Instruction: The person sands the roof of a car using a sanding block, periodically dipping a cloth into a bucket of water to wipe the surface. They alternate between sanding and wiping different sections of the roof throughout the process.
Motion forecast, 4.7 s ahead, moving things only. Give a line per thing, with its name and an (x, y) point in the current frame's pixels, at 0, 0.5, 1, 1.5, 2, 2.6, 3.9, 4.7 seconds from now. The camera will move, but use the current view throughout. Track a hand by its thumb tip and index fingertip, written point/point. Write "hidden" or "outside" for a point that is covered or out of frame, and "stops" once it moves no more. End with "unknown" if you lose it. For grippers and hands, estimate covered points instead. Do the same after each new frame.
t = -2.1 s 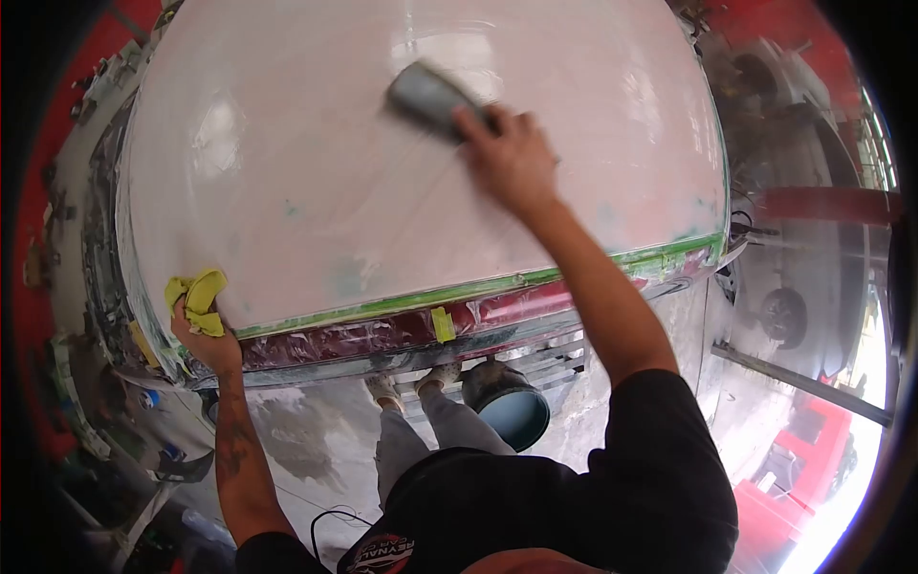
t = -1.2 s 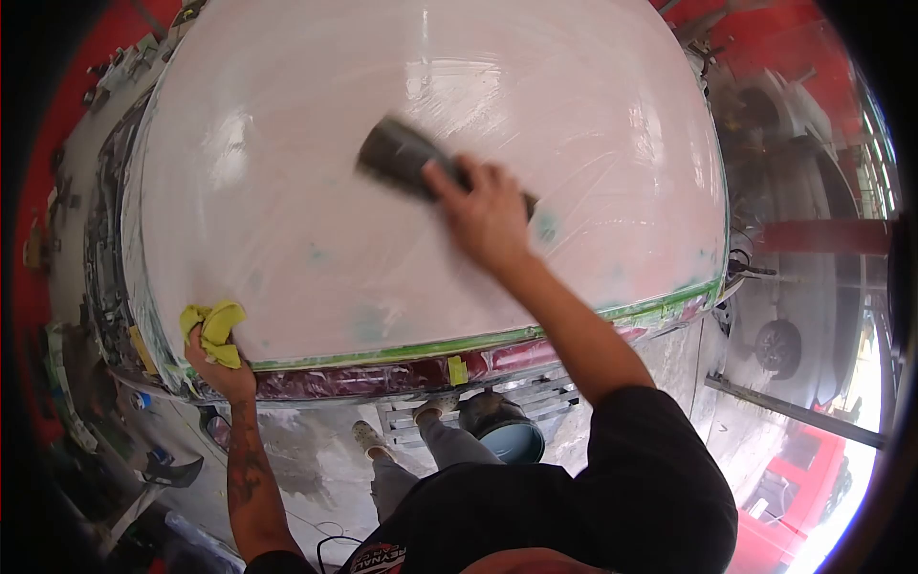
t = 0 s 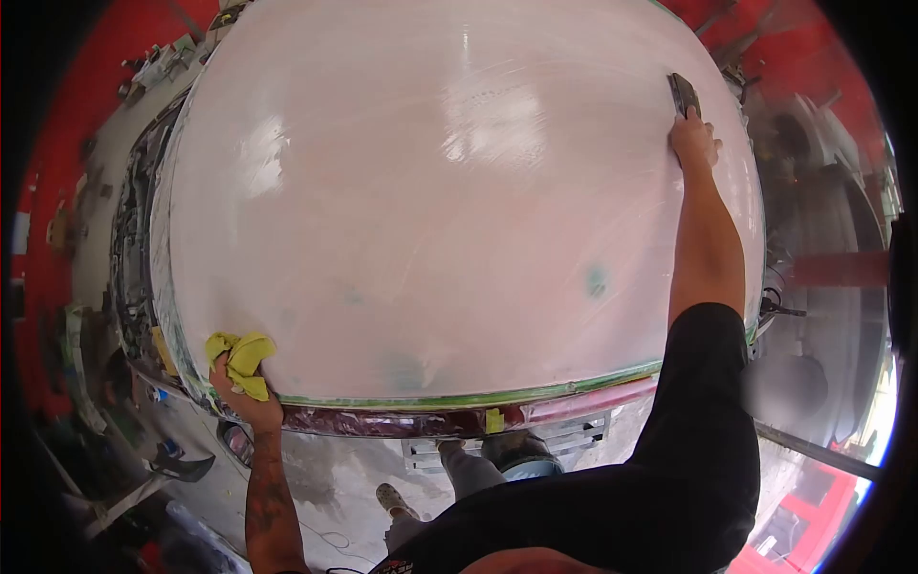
black sanding block: (687, 103) (415, 40) (501, 7) (649, 72) (336, 65) (637, 72) (652, 137) (572, 249)
right hand: (673, 111)/(683, 102) (418, 45)/(422, 44) (498, 28)/(505, 24) (639, 85)/(649, 74) (326, 74)/(330, 63) (626, 96)/(641, 85) (641, 177)/(645, 147) (611, 270)/(584, 240)

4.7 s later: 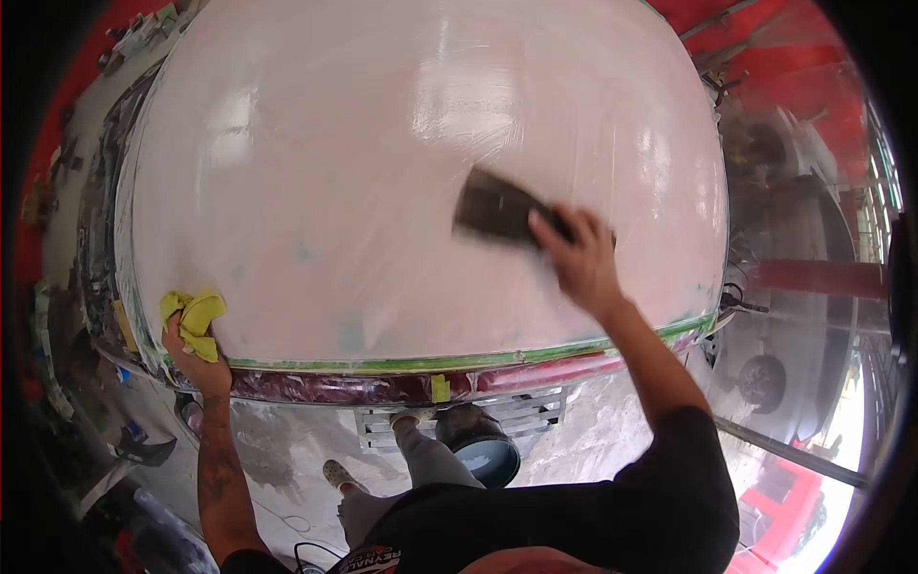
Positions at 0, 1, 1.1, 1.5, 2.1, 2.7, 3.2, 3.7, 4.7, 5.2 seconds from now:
black sanding block: (524, 217) (553, 56) (547, 72) (587, 370) (470, 491) (474, 493) (477, 494) (511, 469) (649, 327) (649, 334)
yellow-green cloth: (194, 320) (195, 320) (196, 319) (196, 314) (476, 483) (515, 485) (542, 485) (509, 453) (346, 262) (184, 235)
left hand: (202, 327)/(176, 310) (203, 326)/(177, 310) (203, 325)/(176, 311) (205, 326)/(179, 310) (468, 485)/(481, 478) (461, 442)/(459, 437) (551, 485)/(549, 477) unknown
right hand: (563, 241)/(535, 207) (570, 91)/(566, 62) (565, 105)/(561, 74) (565, 414)/(590, 389) (484, 494)/(473, 482) (463, 451)/(458, 448) (492, 493)/(480, 487) unknown

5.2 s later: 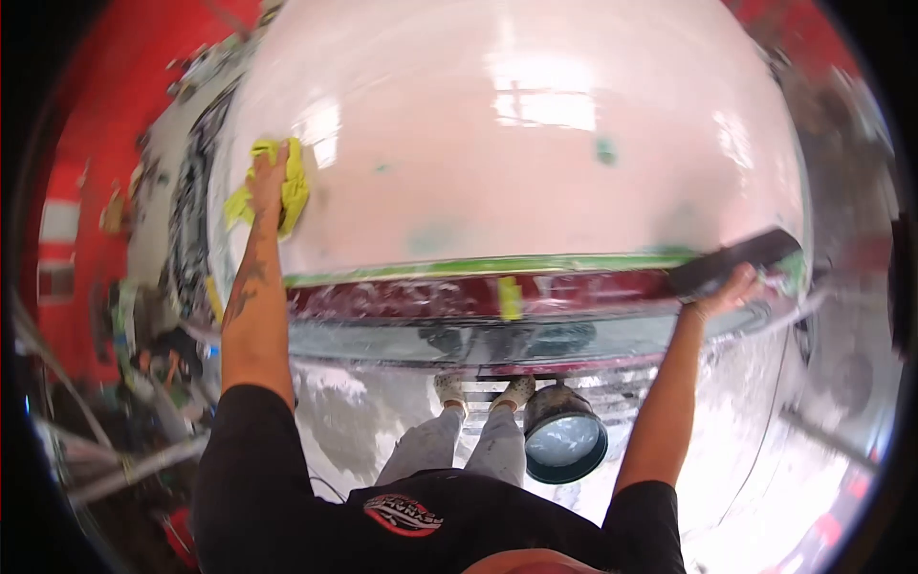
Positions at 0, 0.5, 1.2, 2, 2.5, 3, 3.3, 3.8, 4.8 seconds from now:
black sanding block: (733, 263) (724, 262) (729, 272) (725, 277) (729, 280) (735, 282) (738, 276) (736, 267) (729, 263)
yellow-green cloth: (275, 187) (718, 144) (406, 41) (505, 2) (747, 139) outside (310, 58) (249, 185) (679, 105)
left hand: (290, 146)/(264, 152) (751, 189)/(747, 141) (417, 42)/(416, 21) outside (752, 159)/(759, 144) outside (310, 59)/(320, 41) (247, 189)/(252, 165) (713, 135)/(712, 101)
right hand: (743, 265)/(752, 267) (725, 267)/(738, 266) (741, 279)/(747, 272) (731, 286)/(746, 289) (725, 301)/(749, 292) (750, 292)/(748, 275) (757, 285)/(747, 265) (754, 272)/(750, 263) (736, 270)/(746, 268)

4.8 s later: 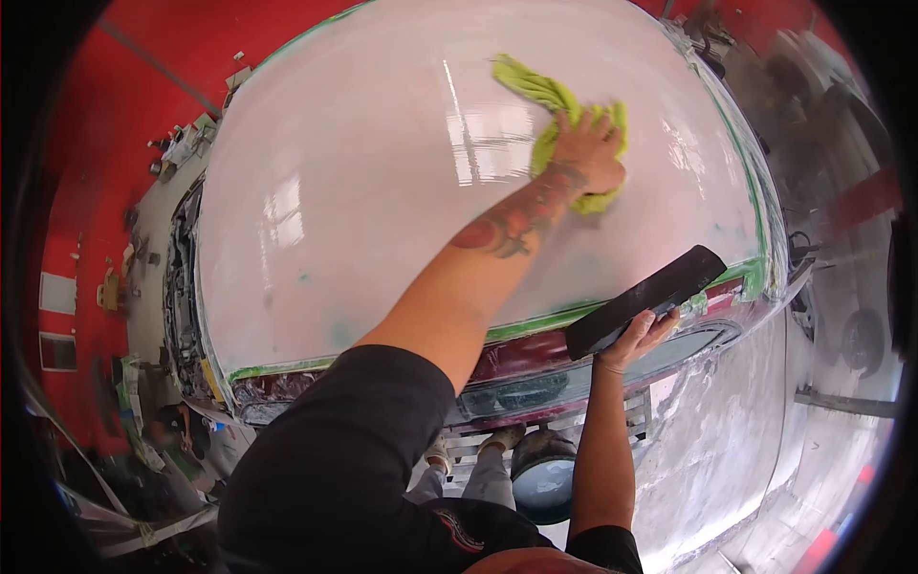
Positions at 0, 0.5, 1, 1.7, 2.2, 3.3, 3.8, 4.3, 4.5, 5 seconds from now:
black sanding block: (645, 301) (647, 300) (651, 299) (388, 302) (417, 283) (539, 294) (487, 310) (429, 262) (404, 191) (343, 317)
yellow-green cloth: (577, 143) (537, 151) (261, 231) (238, 274) stops
left hand: (614, 166)/(611, 128) (535, 161)/(541, 129) (263, 231)/(253, 212) (257, 315)/(231, 303) (257, 317)/(232, 303) (253, 315)/(234, 303) (254, 315)/(234, 302) (255, 316)/(232, 302) (257, 315)/(233, 301) (262, 316)/(233, 302)
right hand: (649, 310)/(672, 299) (653, 309)/(675, 301) (661, 308)/(675, 297) (409, 307)/(380, 285) (444, 297)/(413, 277) (569, 298)/(537, 275) (524, 302)/(486, 292) (464, 263)/(429, 244) (446, 197)/(412, 186) (370, 304)/(335, 304)

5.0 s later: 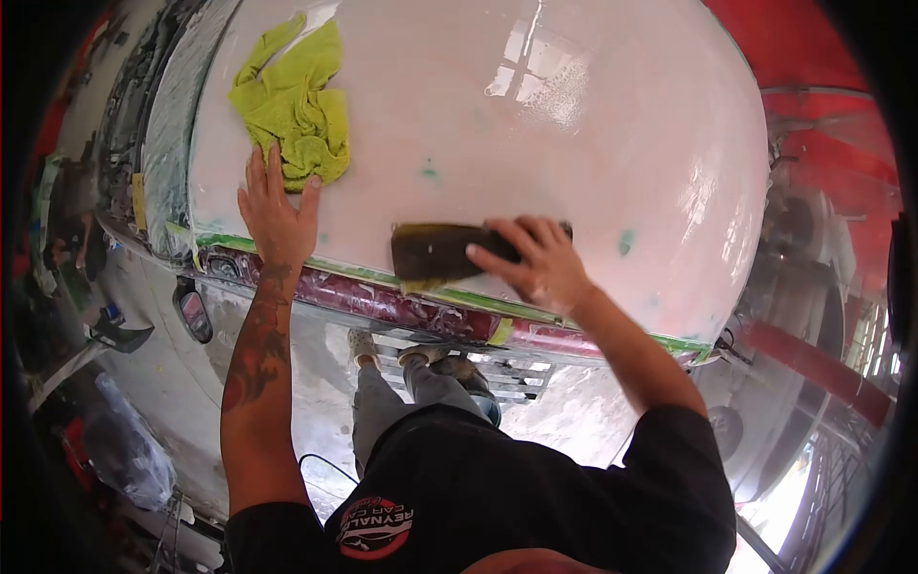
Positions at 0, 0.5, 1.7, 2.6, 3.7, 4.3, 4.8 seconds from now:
black sanding block: (470, 251) (432, 245) (574, 274) (661, 219) (669, 212) (695, 246) (733, 150)
right hand: (508, 252)/(474, 234) (469, 244)/(435, 220) (594, 280)/(588, 256) (608, 266)/(668, 226) (667, 246)/(683, 222) (692, 276)/(707, 256) (727, 175)/(737, 160)

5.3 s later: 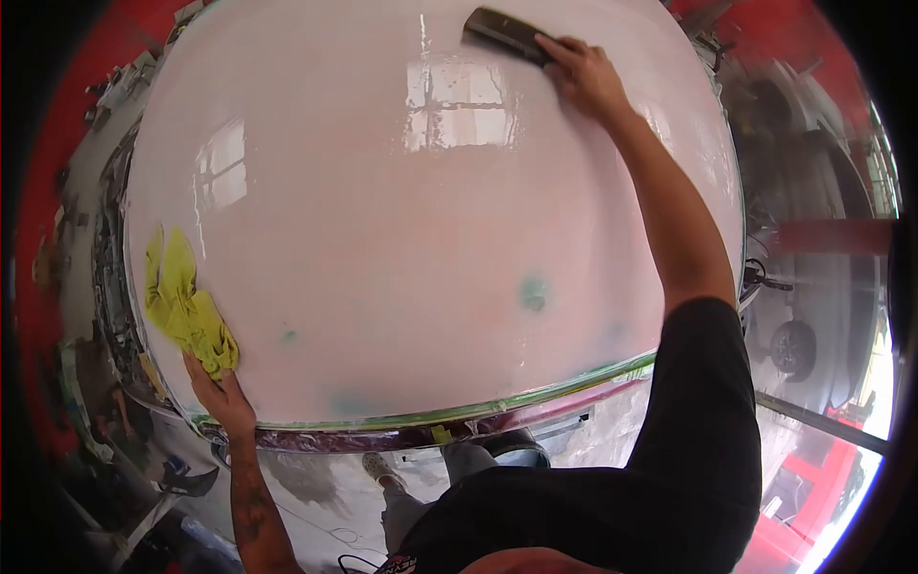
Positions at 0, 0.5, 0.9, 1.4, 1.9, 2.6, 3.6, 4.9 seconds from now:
black sanding block: (519, 40) (467, 102) (432, 251) (424, 13) (473, 5) (512, 16) (643, 224) (478, 178)
right hand: (548, 76)/(535, 47) (517, 123)/(487, 96) (486, 246)/(442, 228) (455, 50)/(441, 23) (499, 37)/(488, 11) (539, 51)/(528, 23) (663, 254)/(659, 222) (529, 196)/(492, 166)

